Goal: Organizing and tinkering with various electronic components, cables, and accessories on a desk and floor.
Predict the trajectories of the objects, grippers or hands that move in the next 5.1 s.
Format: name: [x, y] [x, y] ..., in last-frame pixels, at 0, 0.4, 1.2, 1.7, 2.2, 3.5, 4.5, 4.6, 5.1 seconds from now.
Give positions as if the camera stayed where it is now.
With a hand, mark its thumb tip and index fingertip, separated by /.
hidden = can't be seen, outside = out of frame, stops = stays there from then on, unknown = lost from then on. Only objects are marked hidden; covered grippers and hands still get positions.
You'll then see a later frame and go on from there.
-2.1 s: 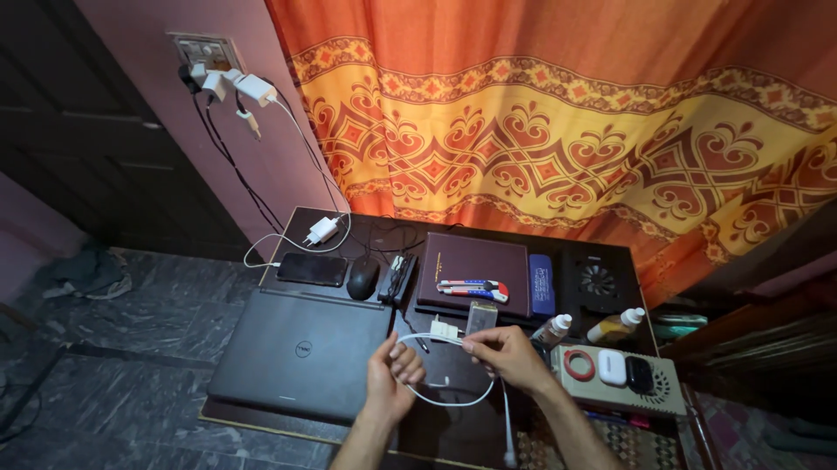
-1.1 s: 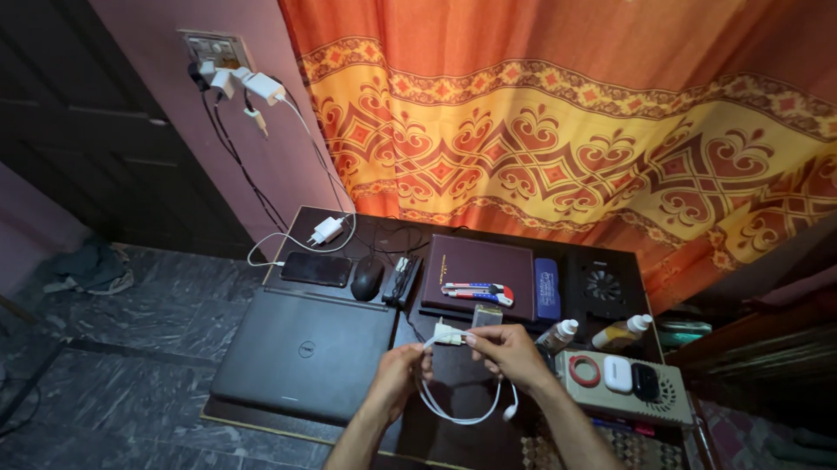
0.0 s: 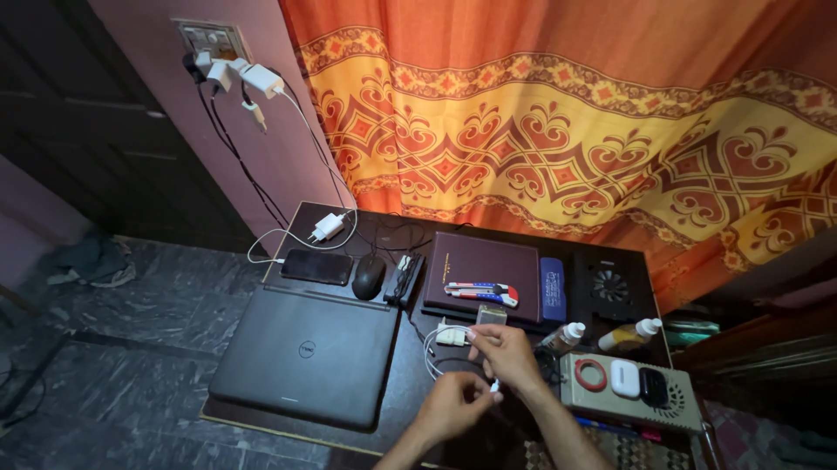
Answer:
white charging cable: [455, 358] [450, 342] [463, 358] [473, 379] [461, 361] [457, 353] [457, 343] stops
left hand: [498, 394]/[487, 395] [461, 376]/[457, 377] [452, 349]/[439, 319] [435, 345]/[443, 350] [419, 335]/[427, 338] [408, 317]/[420, 324] [432, 352]/[439, 343] [432, 352]/[439, 342] [430, 370]/[439, 364]
right hand: [472, 335]/[467, 333] [470, 353]/[460, 348] [480, 358]/[466, 346] [484, 351]/[476, 341] [492, 340]/[483, 330] [471, 328]/[452, 342] [488, 320]/[464, 331] [487, 321]/[463, 333] [494, 313]/[470, 325]

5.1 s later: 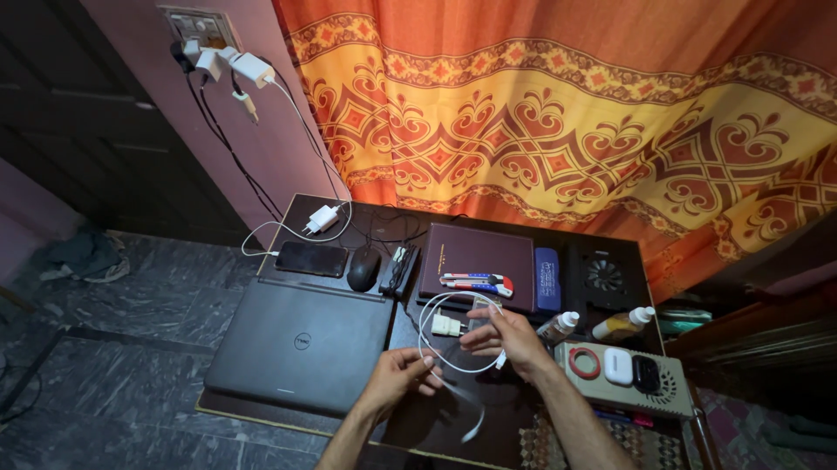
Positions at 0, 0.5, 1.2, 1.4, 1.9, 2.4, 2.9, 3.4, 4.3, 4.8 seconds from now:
left hand: [429, 361]/[438, 355] [421, 347]/[432, 337] [438, 352]/[430, 357] [439, 354]/[430, 359] [427, 365]/[432, 358] [432, 372]/[438, 380] [428, 366]/[423, 379] [420, 354]/[430, 365] [416, 348]/[428, 347] [410, 348]/[418, 343]
right hand: [495, 305]/[471, 316] [490, 311]/[468, 319] [490, 313]/[467, 326] [492, 313]/[467, 325] [492, 316]/[472, 329] [497, 316]/[477, 331] [491, 320]/[477, 337] [490, 319]/[477, 331] [484, 328]/[472, 340] [471, 347]/[464, 339]

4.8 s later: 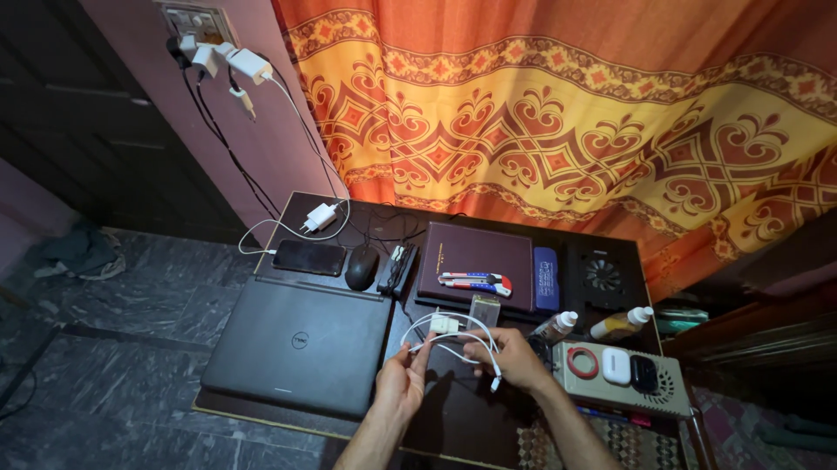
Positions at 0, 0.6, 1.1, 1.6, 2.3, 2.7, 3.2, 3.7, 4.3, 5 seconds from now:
white charging cable: [451, 338] [459, 333] [468, 335] [457, 348] [460, 361] [459, 366] [452, 353] [445, 366] stops
left hand: [405, 346]/[413, 342] [417, 348]/[425, 347] [428, 345]/[441, 349] [445, 362]/[464, 378] [448, 366]/[454, 358] [439, 365]/[445, 365] [419, 354]/[422, 355] [414, 365]/[417, 362] [416, 363]/[426, 366] [424, 369]/[429, 391]
right hand: [467, 348]/[460, 339] [480, 337]/[478, 330] [482, 340]/[483, 334] [480, 335]/[479, 338] [484, 333]/[481, 340] [498, 337]/[488, 346] [488, 339]/[486, 341] [476, 351]/[476, 353] [481, 345]/[478, 342] [484, 341]/[479, 341]

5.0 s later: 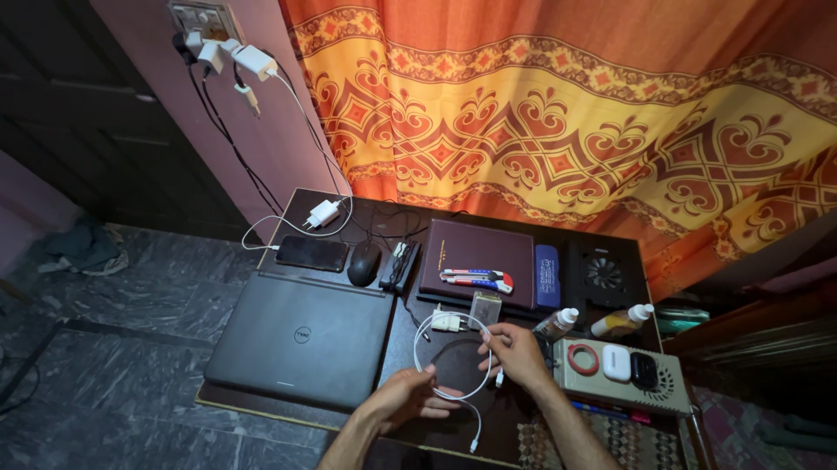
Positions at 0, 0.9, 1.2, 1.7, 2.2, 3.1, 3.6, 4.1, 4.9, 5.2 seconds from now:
white charging cable: [452, 358] [457, 347] [456, 338] [453, 332] [451, 331] [451, 331] [447, 329] [452, 333] [449, 331] [445, 326]
left hand: [427, 363]/[431, 384] [454, 401]/[456, 398] [449, 385]/[451, 387] [442, 370]/[445, 361] [447, 367]/[443, 356] [430, 351]/[436, 353] [423, 345]/[433, 353] [428, 355]/[438, 358] [417, 350]/[422, 346] [410, 347]/[422, 344]
right hand: [487, 335]/[482, 335] [489, 330]/[485, 329] [491, 330]/[487, 328] [489, 333]/[485, 330] [487, 335]/[483, 332] [484, 338]/[480, 335] [484, 339]/[479, 337] [482, 340]/[478, 337] [482, 352]/[477, 348] [484, 348]/[481, 346]

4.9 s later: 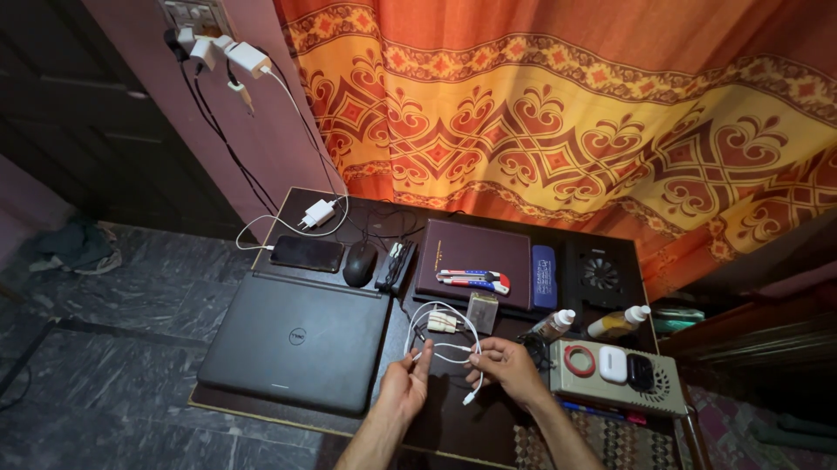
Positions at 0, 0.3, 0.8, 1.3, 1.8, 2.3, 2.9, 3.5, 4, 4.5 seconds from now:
white charging cable: [443, 336] [439, 331] [440, 338] [440, 352] [442, 353] [444, 351] [444, 356] stops
left hand: [411, 355]/[416, 350] [403, 352]/[416, 348] [413, 367]/[421, 358] [425, 385]/[428, 399] [430, 388]/[431, 401] [429, 384]/[432, 388] [432, 389]/[423, 404] [423, 380]/[412, 369] [420, 383]/[411, 369] [412, 396]/[403, 379]
right hand: [476, 356]/[472, 352] [478, 352]/[475, 350] [477, 350]/[475, 349] [476, 354]/[478, 352] [477, 357]/[474, 353] [475, 361]/[477, 358] [475, 362]/[477, 359] [473, 358]/[479, 347] [470, 357]/[475, 343] [460, 361]/[464, 341]

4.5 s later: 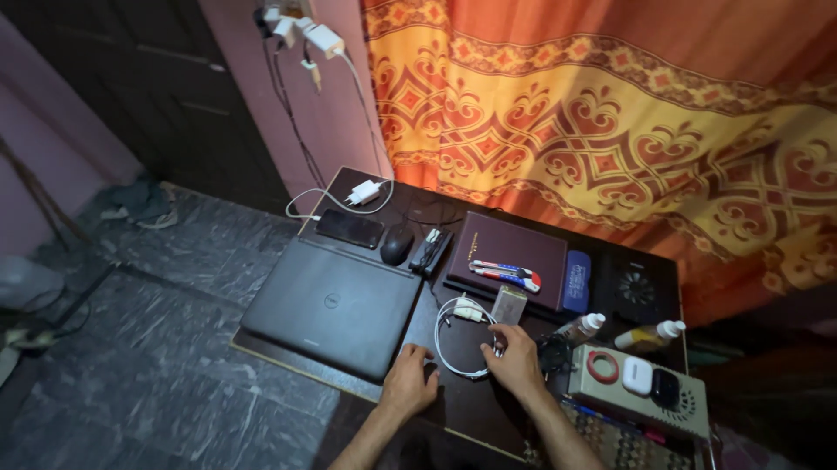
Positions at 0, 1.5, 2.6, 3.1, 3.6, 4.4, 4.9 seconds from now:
white charging cable: [467, 337] [473, 365] hidden hidden hidden hidden hidden
left hand: [435, 372]/[428, 355] [260, 357]/[252, 337] [181, 103]/[172, 72] outside outside outside outside
right hand: [485, 346]/[491, 327] [338, 324]/[350, 288] [258, 140]/[258, 89] [250, 123]/[250, 64] outside outside outside

